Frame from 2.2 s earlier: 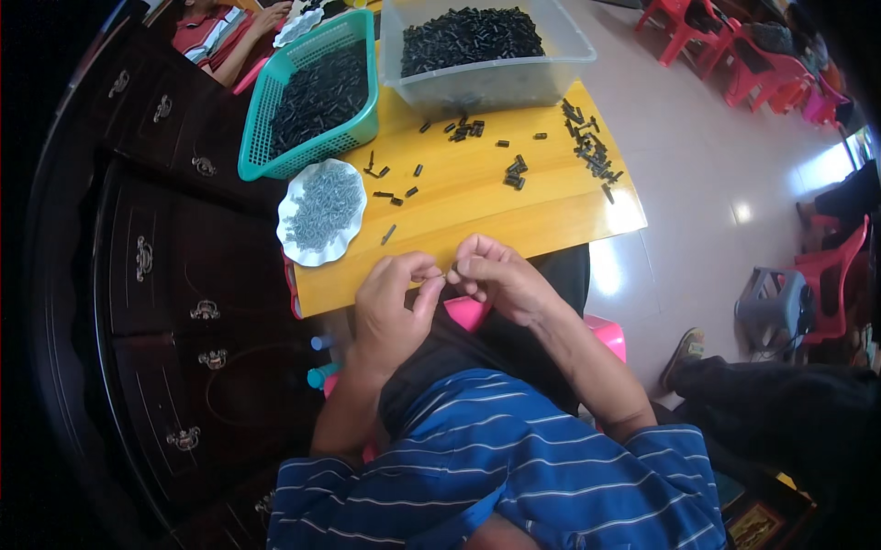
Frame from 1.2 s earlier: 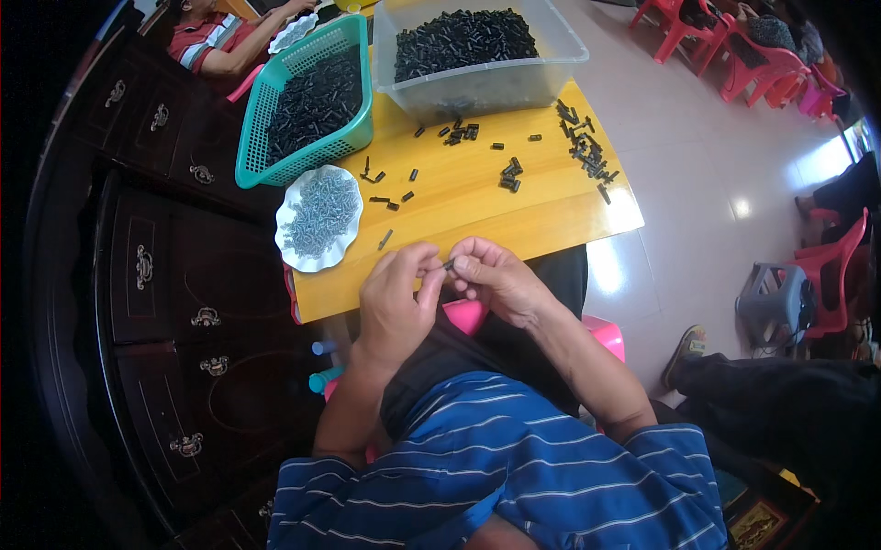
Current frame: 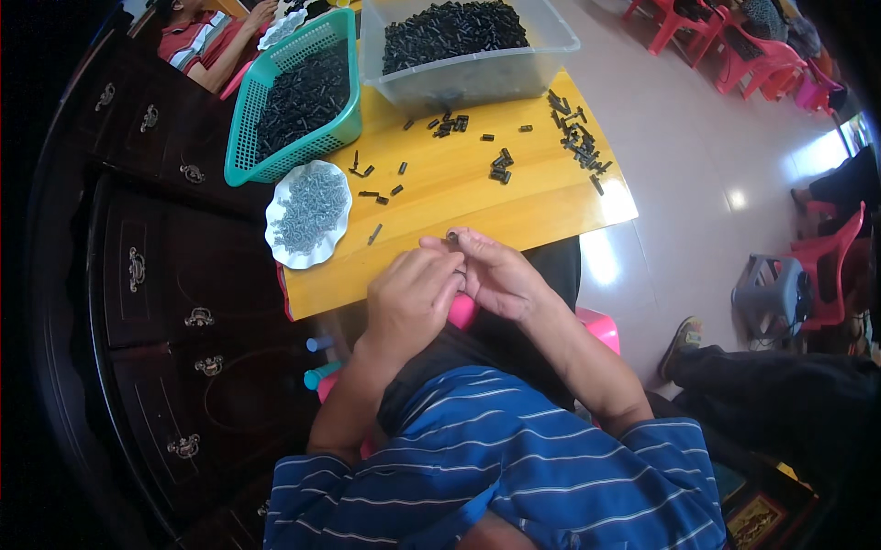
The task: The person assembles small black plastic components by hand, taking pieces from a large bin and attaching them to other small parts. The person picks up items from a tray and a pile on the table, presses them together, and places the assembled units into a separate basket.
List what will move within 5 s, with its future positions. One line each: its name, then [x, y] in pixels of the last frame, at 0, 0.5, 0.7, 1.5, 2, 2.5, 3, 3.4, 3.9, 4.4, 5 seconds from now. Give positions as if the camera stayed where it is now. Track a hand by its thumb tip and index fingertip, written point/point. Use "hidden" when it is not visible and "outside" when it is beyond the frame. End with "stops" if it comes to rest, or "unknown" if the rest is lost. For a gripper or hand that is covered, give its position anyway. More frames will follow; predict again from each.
small black plastic sleeve: [452, 238] [451, 237] [451, 239] [439, 257] [438, 268] [434, 270] [441, 251] [443, 255] [444, 257] stops
thin black plastic pin: [460, 272] [442, 261] [435, 256] [428, 257] hidden hidden hidden hidden hidden hidden hidden
left hand: [452, 271]/[456, 256] [454, 272]/[457, 267] [430, 258]/[428, 250] [425, 259]/[418, 244] [428, 270]/[435, 254] [423, 272]/[434, 254] [444, 264]/[439, 223] [441, 263]/[444, 229] [442, 263]/[444, 235] [444, 261]/[444, 239] [451, 265]/[451, 237]
right hand: [467, 228]/[454, 234] [467, 231]/[455, 237] [463, 229]/[452, 235] [447, 248]/[443, 248] [445, 261]/[442, 261] [445, 261]/[439, 265] [451, 241]/[440, 247] [453, 244]/[442, 252] stops

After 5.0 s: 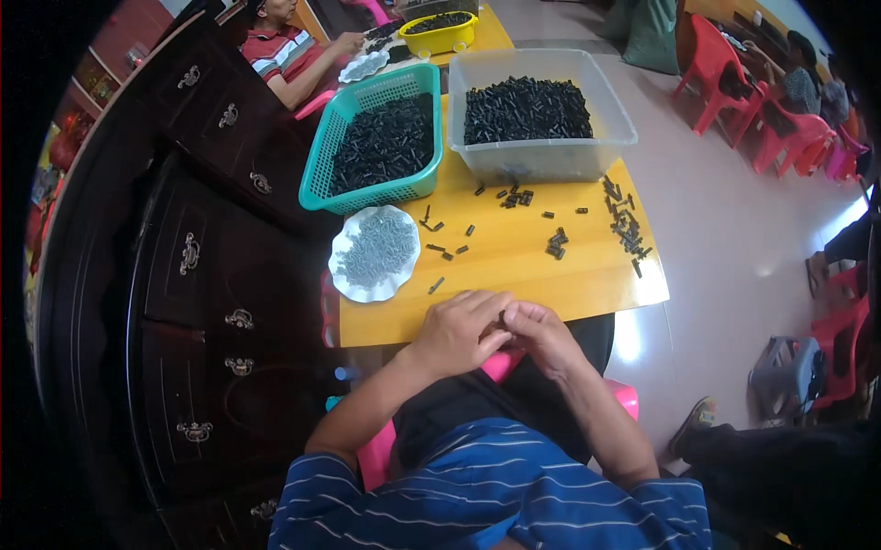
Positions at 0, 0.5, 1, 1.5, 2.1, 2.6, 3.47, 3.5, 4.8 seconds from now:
small black plastic sleeve: [548, 214] [548, 214] [548, 214] [551, 214] [529, 263] [503, 316] stops
left hand: [504, 323]/[508, 299] [423, 221]/[428, 210] [498, 219]/[500, 205] [541, 215]/[541, 208] [501, 304]/[504, 296] [413, 294]/[408, 276] [388, 296]/[386, 289] [388, 295]/[386, 290] [486, 311]/[484, 308]
right hand: [509, 307]/[495, 316] [502, 311]/[494, 323] [495, 315]/[488, 322] [495, 315]/[487, 321] [513, 300]/[508, 301] [514, 313]/[509, 310] [511, 308]/[503, 310] [511, 308]/[504, 310] [502, 309]/[496, 315]

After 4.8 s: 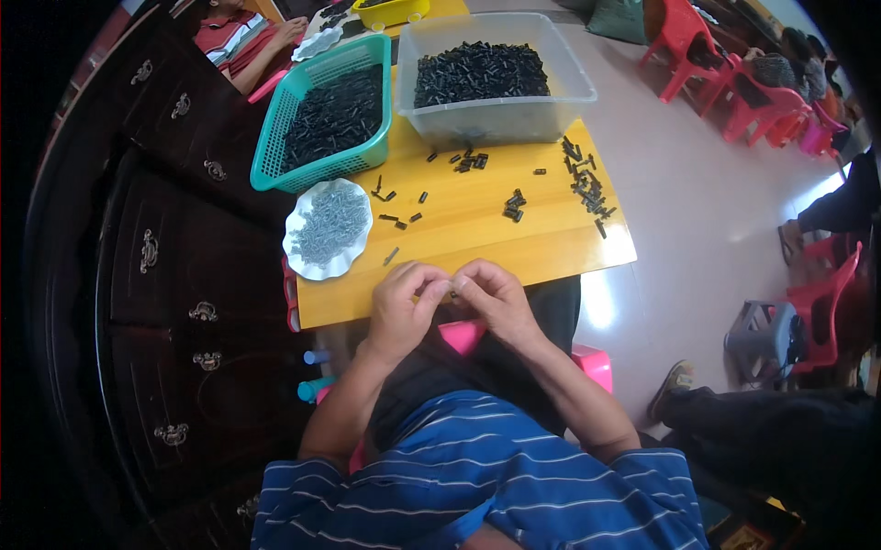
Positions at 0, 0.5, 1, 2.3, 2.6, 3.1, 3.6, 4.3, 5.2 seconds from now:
small black plastic sleeve: [454, 287] [465, 275] [469, 274] [484, 261] [487, 261] [483, 262] [483, 261] [483, 262] [478, 269]
left hand: [442, 279]/[440, 276] [446, 277]/[445, 273] [457, 276]/[455, 271] [465, 174]/[462, 167] [473, 195]/[472, 190] [452, 189]/[453, 176] [463, 177]/[460, 171] [447, 236]/[448, 229] [469, 270]/[470, 264]
right hand: [459, 276]/[454, 283] [472, 261]/[467, 266] [475, 259]/[470, 262] [492, 249]/[486, 254] [493, 248]/[486, 255] [491, 248]/[484, 256] [490, 249]/[483, 256] [491, 249]/[484, 256] [482, 252]/[477, 259]

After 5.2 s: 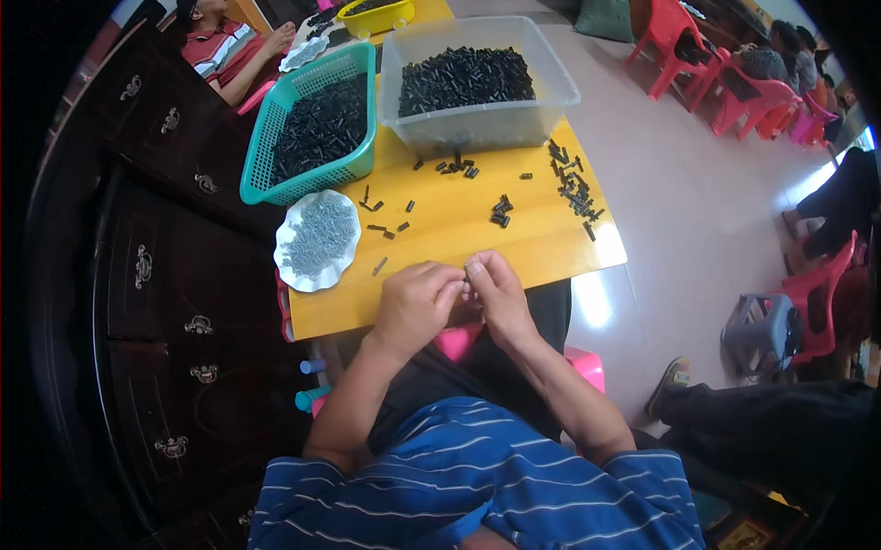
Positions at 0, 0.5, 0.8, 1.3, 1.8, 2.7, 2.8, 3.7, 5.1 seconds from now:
small black plastic sleeve: [467, 278] [469, 275] [468, 273] [460, 271] [447, 277] [451, 281] [451, 281] [450, 275] hidden
thin black plastic pin: hidden hidden [461, 273] [448, 269] [436, 276] [443, 274] [443, 274] [441, 269] hidden
left hand: [457, 279]/[458, 273] [463, 279]/[464, 269] [460, 275]/[462, 266] [449, 271]/[449, 260] [436, 278]/[437, 267] [435, 276]/[440, 269] [435, 277]/[440, 269] [435, 269]/[439, 267] [446, 273]/[457, 256]
right hand: [470, 260]/[466, 267] [476, 260]/[470, 268] [475, 255]/[469, 264] [471, 274]/[471, 271] [453, 279]/[447, 274] [462, 275]/[460, 278] [461, 275]/[459, 279] [451, 280]/[452, 274] [462, 278]/[455, 277]

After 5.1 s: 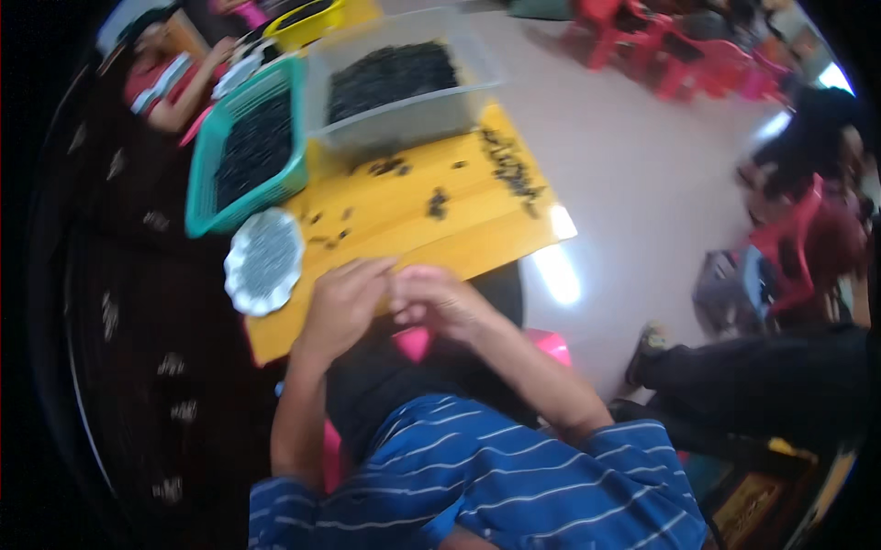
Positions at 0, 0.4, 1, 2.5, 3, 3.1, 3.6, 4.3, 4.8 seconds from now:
small black plastic sleeve: hidden [371, 289] [369, 294] [369, 316] [377, 314] [375, 317] [376, 315] [382, 307] [387, 314]
left hand: [380, 278]/[389, 259] [370, 296]/[375, 269] [373, 300]/[375, 273] [386, 323]/[371, 305] [388, 321]/[373, 306] [386, 324]/[371, 309] [384, 324]/[372, 307] [392, 320]/[382, 290] [395, 328]/[392, 288]
right hand: [399, 280]/[392, 280] [382, 286]/[380, 291] [379, 291]/[378, 293] [379, 311]/[375, 314] [386, 307]/[388, 313] [385, 311]/[386, 316] [384, 308]/[384, 314] [394, 301]/[383, 303] [395, 306]/[395, 312]

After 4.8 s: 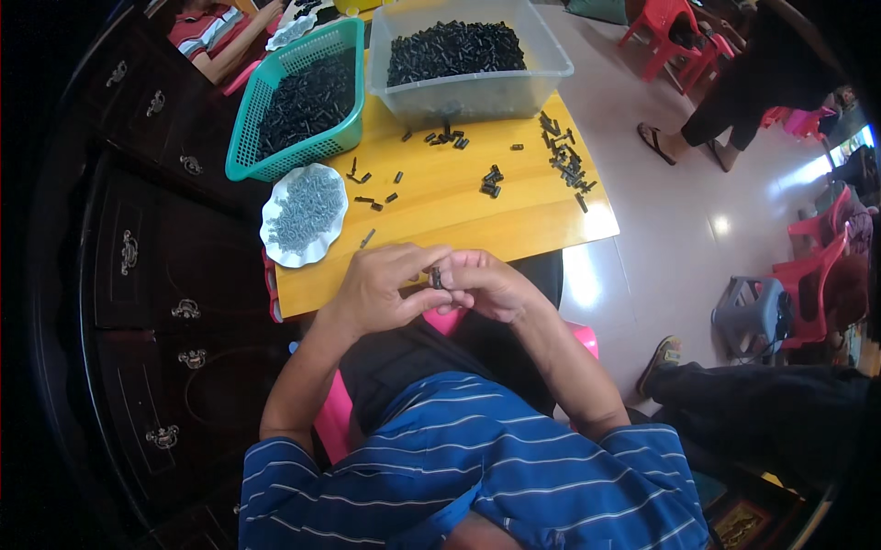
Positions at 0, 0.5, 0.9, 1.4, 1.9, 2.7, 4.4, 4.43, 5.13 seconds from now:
small black plastic sleeve: [391, 198] [391, 198] [391, 198] [391, 198] [391, 196] [419, 240] hidden hidden hidden
left hand: [442, 293]/[448, 253] [435, 278]/[438, 252] [381, 225]/[378, 204] [308, 115]/[302, 95] [388, 197]/[385, 185] [420, 243]/[420, 229] [410, 251]/[417, 244] [409, 250]/[417, 243] [427, 258]/[439, 247]
right hand: [445, 271]/[444, 277] [445, 266]/[443, 269] [447, 263]/[442, 261] [442, 262]/[437, 261] [447, 251]/[440, 249] [457, 235]/[455, 229] [420, 269]/[418, 250] [418, 270]/[417, 251] [440, 256]/[439, 245]

